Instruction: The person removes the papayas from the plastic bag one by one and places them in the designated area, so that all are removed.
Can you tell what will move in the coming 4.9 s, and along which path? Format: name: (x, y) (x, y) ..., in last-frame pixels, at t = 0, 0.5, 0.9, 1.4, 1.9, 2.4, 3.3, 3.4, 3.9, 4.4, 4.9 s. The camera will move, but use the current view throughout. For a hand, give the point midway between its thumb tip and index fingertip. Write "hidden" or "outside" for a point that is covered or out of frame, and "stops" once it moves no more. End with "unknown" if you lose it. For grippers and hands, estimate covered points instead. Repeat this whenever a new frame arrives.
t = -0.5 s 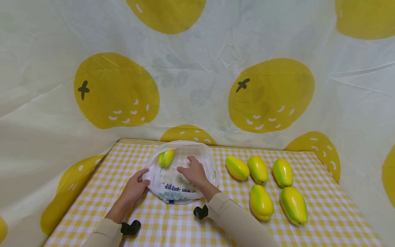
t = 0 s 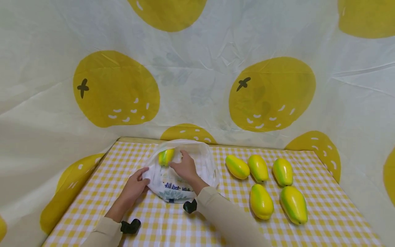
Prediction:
yellow-green papaya: (166, 157) (166, 155) (165, 154) (166, 152) (166, 156) (171, 158) (192, 166) (195, 167) (203, 169) (212, 171) (219, 172)
right hand: (179, 156) (172, 154) (172, 153) (170, 151) (169, 156) (175, 157) (195, 166) (196, 167) (206, 168) (215, 170) (223, 172)

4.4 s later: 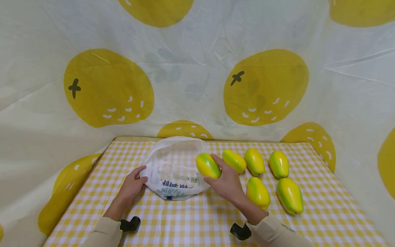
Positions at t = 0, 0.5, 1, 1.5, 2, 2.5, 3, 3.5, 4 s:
yellow-green papaya: (209, 167) (216, 168) (216, 172) (220, 172) (226, 174) (228, 177) (227, 179) (227, 183) (228, 186)
right hand: (212, 166) (220, 168) (220, 171) (225, 170) (232, 172) (234, 176) (232, 180) (231, 183) (234, 186)

